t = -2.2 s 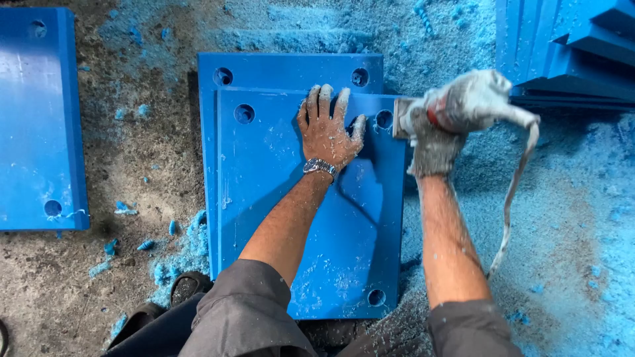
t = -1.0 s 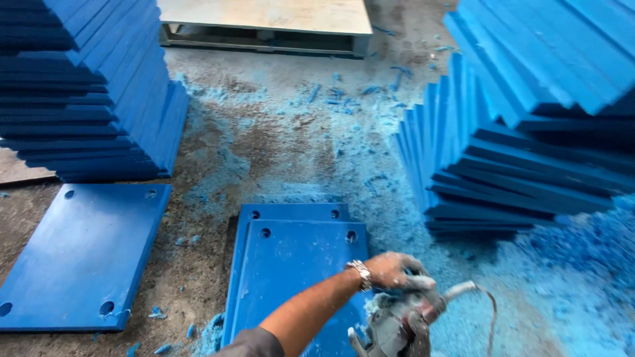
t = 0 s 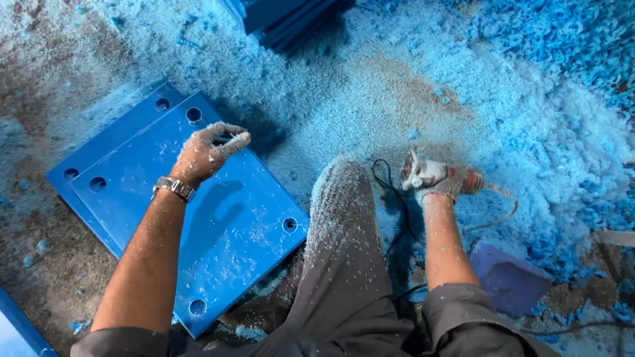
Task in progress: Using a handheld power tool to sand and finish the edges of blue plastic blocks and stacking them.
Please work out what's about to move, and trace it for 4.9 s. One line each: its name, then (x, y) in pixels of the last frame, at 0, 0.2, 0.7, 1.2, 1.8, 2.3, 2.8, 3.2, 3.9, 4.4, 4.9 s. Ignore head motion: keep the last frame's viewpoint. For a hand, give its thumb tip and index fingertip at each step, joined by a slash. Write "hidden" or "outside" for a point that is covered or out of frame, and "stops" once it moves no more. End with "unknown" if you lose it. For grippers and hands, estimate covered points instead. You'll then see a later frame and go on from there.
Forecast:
handheld corded trim router: (437, 177) (422, 174) (418, 162) (415, 181) hidden hidden hidden hidden hidden hidden hidden
blue plastic plate with four holes: (190, 210) (190, 210) (190, 210) (190, 210) (212, 210) (115, 271) outside outside outside outside outside
left hand: (248, 141)/(239, 135) (240, 148)/(232, 142) (239, 153)/(230, 149) (166, 235)/(144, 223) (190, 327)/(168, 340) outside outside outside outside outside outside
right hand: (457, 155)/(435, 152) (444, 161)/(428, 158) (423, 153)/(412, 149) (309, 224)/(310, 202) (299, 226)/(305, 210) (204, 255)/(227, 235) outside/(84, 347) outside/(52, 354) (97, 331)/(90, 326) (98, 330)/(93, 329) (98, 325)/(95, 323)

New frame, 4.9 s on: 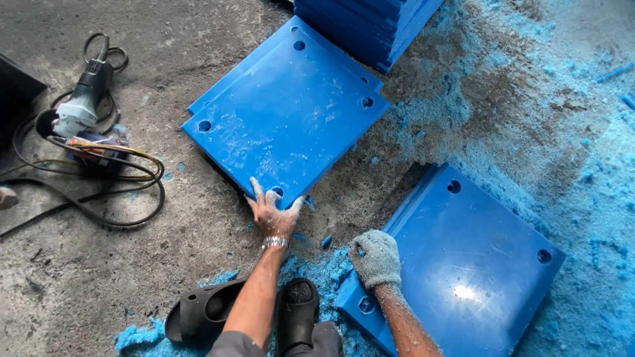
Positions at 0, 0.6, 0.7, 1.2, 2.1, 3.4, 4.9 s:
blue plastic plate with four holes: (286, 117) (284, 90) (283, 93) (281, 93) (274, 91) (419, 88) (419, 88)
left hand: (300, 197)/(279, 197) (301, 170)/(280, 166) (301, 174)/(279, 170) (302, 173)/(281, 167) (294, 178)/(276, 172) (367, 193)/(376, 187) (555, 319)/(542, 301)
right hand: (353, 248)/(356, 246) (355, 250)/(358, 248) (355, 250)/(358, 247) (354, 248)/(356, 247) (352, 248)/(354, 246) (358, 243)/(361, 242) outside

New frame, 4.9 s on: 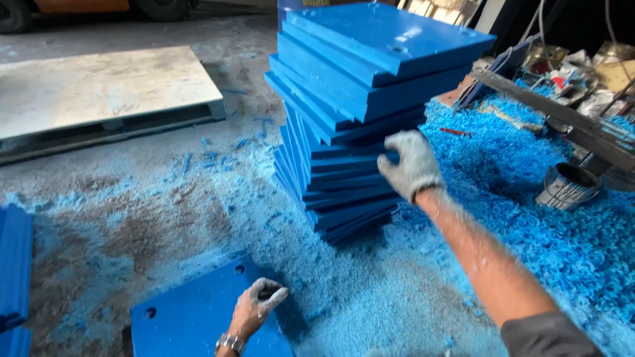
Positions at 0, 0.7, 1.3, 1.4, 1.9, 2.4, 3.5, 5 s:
blue plastic plate with four holes: (389, 32) (404, 37) (424, 78) (421, 80) (406, 100) (350, 234) (239, 337) (238, 326)
left hand: (286, 293)/(280, 291) (313, 279)/(308, 284) (271, 135)/(289, 138) (244, 99)/(265, 109) (268, 96)/(267, 106) (242, 233)/(244, 222) outside (284, 271)/(274, 262)
right hand: (379, 159)/(387, 143) (401, 94)/(410, 63) (501, 168)/(503, 128) (514, 178)/(519, 135) (539, 178)/(528, 150) (440, 248)/(441, 249) (322, 313)/(340, 309) (311, 316)/(334, 300)

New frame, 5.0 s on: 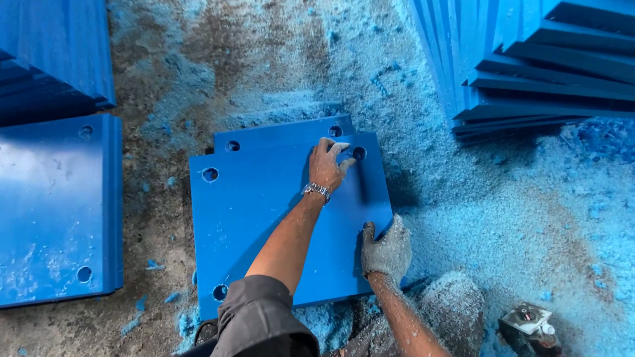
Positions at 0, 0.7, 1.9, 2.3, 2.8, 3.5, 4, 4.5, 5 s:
handheld corded trim router: (532, 330) (532, 330) (527, 322) (528, 329) (556, 313) (463, 281) (465, 276) (447, 264) (439, 279)
blue plastic plate with four holes: (293, 226) (297, 218) (324, 212) (324, 212) (300, 231) (302, 232) (302, 232) (295, 210) (289, 207)
left hand: (351, 162)/(343, 146) (374, 103)/(372, 112) (386, 189)/(380, 188) (347, 205)/(340, 202) (383, 272)/(375, 255) (463, 318)/(478, 260) (464, 309)/(481, 254) (383, 272)/(373, 234) (365, 278)/(367, 253)
right hand: (368, 225)/(399, 217) (369, 228)/(397, 220) (566, 315)/(549, 312) (557, 324)/(538, 319) (558, 310)/(547, 281) (462, 259)/(452, 247) (465, 248)/(452, 244) (425, 259)/(441, 240) (412, 277)/(436, 260)

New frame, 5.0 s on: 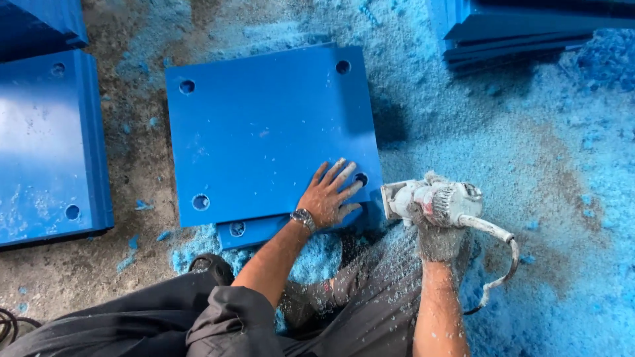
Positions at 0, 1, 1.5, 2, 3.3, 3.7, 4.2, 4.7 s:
handheld corded trim router: (435, 201) (403, 188) (406, 187) (406, 186) (407, 182) (406, 181) (407, 178) (408, 172)
blue plastic plate with four holes: (273, 135) (263, 112) stops
left hand: (359, 206)/(360, 182) (366, 210)/(369, 169) (365, 207)/(371, 166) (368, 206)/(371, 165) (366, 207)/(354, 166) stops
right hand: (406, 202)/(432, 183) (421, 195)/(407, 178) (431, 189)/(411, 171) (429, 185)/(406, 168) (383, 193)/(400, 173) (388, 189)/(405, 168) (399, 184)/(409, 165) (405, 177)/(410, 157)

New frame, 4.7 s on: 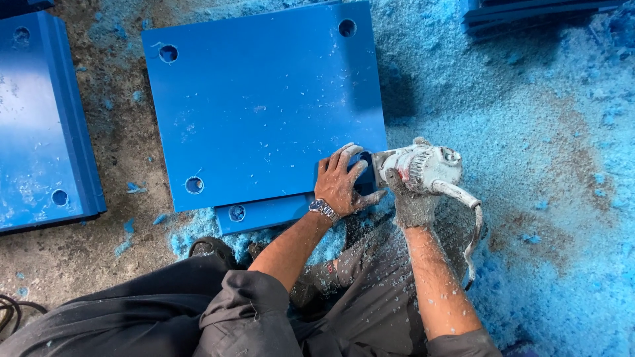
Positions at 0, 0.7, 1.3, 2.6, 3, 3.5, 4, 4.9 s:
handheld corded trim router: (420, 168) (418, 162) (418, 154) (414, 137) (415, 132) (415, 128) (414, 121) (415, 112)
right hand: (417, 173)/(422, 152) (399, 169)/(419, 149) (398, 163)/(410, 146) (434, 145)/(422, 128) (423, 141)/(420, 123) (400, 138)/(417, 119) (385, 133)/(412, 113) (384, 123)/(410, 104)

